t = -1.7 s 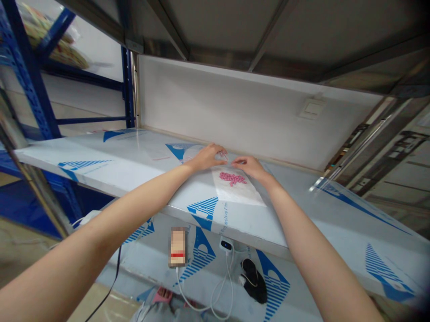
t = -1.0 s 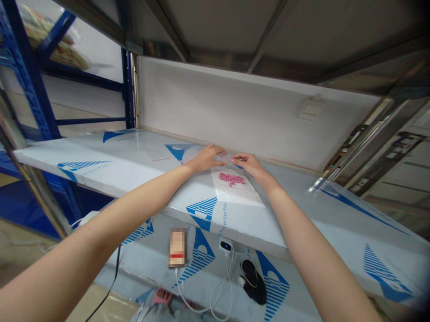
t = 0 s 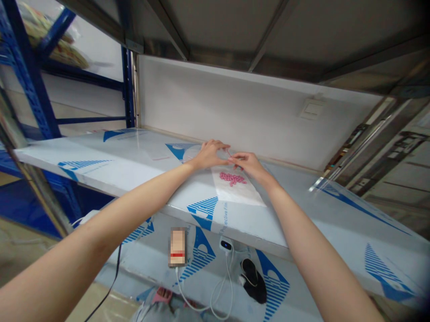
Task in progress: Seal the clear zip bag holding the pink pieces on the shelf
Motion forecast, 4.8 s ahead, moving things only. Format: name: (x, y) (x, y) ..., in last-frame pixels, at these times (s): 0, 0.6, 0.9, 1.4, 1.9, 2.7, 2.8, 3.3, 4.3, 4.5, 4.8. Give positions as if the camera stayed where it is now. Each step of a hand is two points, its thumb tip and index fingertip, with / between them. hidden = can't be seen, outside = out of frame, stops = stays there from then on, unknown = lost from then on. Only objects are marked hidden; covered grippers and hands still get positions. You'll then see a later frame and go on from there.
small clear zip bag: (223, 158) (223, 158) (226, 156) (228, 156) (228, 156) (227, 158) (227, 158) (193, 157) hidden hidden hidden
small clear zip bag: hidden hidden hidden hidden hidden hidden hidden (257, 157) (229, 150) (234, 147) (237, 139)
left hand: (231, 161)/(230, 148) (224, 144)/(223, 145) (223, 144)/(221, 146) (226, 144)/(223, 148) (227, 146)/(225, 149) (230, 147)/(227, 151) (231, 147)/(227, 151) (206, 158)/(201, 151) (206, 138)/(214, 125) (226, 142)/(235, 131) (233, 147)/(228, 127)
right hand: (227, 159)/(228, 161) (231, 153)/(233, 152) (235, 150)/(234, 147) (238, 150)/(239, 151) (234, 149)/(234, 149) (232, 149)/(232, 152) (233, 149)/(233, 153) (260, 151)/(257, 148) (232, 160)/(231, 148) (228, 156)/(228, 145) (237, 148)/(236, 150)

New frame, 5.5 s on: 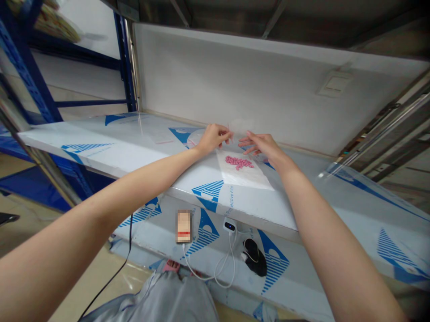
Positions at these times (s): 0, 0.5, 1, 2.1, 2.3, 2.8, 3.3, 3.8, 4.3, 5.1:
small clear zip bag: (241, 131) (228, 131) (230, 131) (238, 141) (238, 141) (239, 142) (236, 141) (237, 141) (229, 140) (229, 142)
left hand: (233, 133)/(229, 142) (239, 140)/(231, 146) (237, 139)/(238, 143) (237, 137)/(232, 141) (240, 137)/(234, 138) (247, 150)/(250, 132) (242, 148)/(247, 131) (240, 145)/(244, 130) (233, 147)/(235, 131) (233, 148)/(235, 136)
right hand: (246, 131)/(241, 141) (231, 136)/(229, 136) (235, 136)/(233, 138) (236, 139)/(233, 138) (237, 139)/(234, 139) (242, 139)/(239, 141) (237, 141)/(236, 133) (239, 138)/(236, 133) (236, 154)/(234, 153) (234, 154)/(234, 154)

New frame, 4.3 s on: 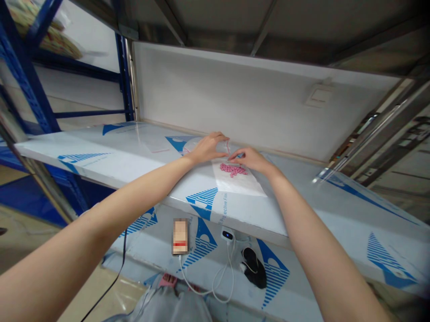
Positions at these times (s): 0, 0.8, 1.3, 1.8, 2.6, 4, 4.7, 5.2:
left hand: (227, 155)/(228, 140) (227, 156)/(228, 145) (232, 157)/(232, 145) (230, 154)/(229, 142) (236, 154)/(234, 146) (234, 154)/(232, 145) (231, 152)/(228, 144) (234, 156)/(232, 148)
right hand: (231, 162)/(229, 161) (228, 162)/(228, 162) (231, 148)/(231, 147) (234, 164)/(232, 164) (231, 146)/(233, 147) (236, 147)/(235, 145) (235, 168)/(235, 168) (235, 147)/(236, 147)

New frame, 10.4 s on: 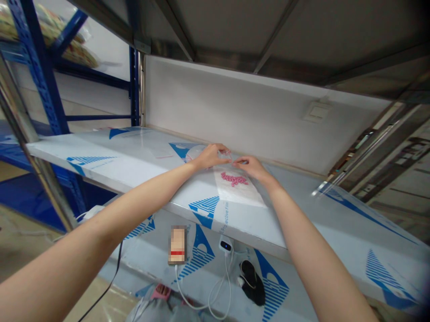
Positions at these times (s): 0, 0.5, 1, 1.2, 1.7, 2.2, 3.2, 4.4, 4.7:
small clear zip bag: hidden hidden hidden hidden hidden hidden hidden (236, 158) (243, 152)
left hand: (231, 161)/(229, 153) (234, 161)/(233, 154) (232, 148)/(231, 141) (227, 143)/(227, 145) (227, 144)/(225, 145) (231, 144)/(229, 146) (235, 147)/(230, 152) (235, 153)/(235, 153) (231, 157)/(232, 157)
right hand: (232, 165)/(232, 165) (235, 151)/(232, 156) (234, 152)/(235, 154) (235, 152)/(236, 151) (238, 151)/(239, 152) (239, 151)/(240, 152) (234, 150)/(238, 153) (235, 156)/(235, 152) (252, 148)/(252, 147)

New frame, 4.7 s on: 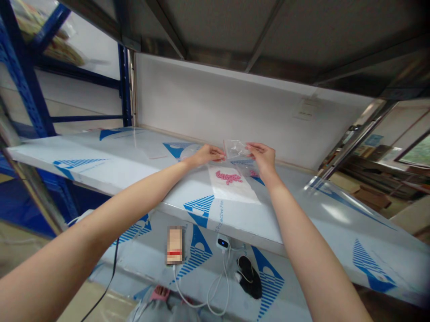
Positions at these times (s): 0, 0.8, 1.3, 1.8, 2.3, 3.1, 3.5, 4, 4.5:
small clear zip bag: (236, 150) (224, 154) (225, 160) (225, 161) (226, 159) (230, 162) (228, 159) (226, 151) (224, 152)
left hand: (225, 156)/(226, 155) (225, 149)/(218, 155) (225, 156)/(223, 161) (226, 155)/(222, 160) (221, 156)/(219, 160) (233, 162)/(238, 148) (231, 160)/(236, 146) (233, 158)/(230, 142) (232, 158)/(230, 144)
right hand: (245, 146)/(245, 145) (229, 149)/(227, 149) (223, 158)/(223, 155) (224, 158)/(221, 156) (233, 153)/(231, 155) (231, 154)/(228, 158) (225, 155)/(226, 156) (231, 152)/(228, 149) (224, 174)/(222, 175)

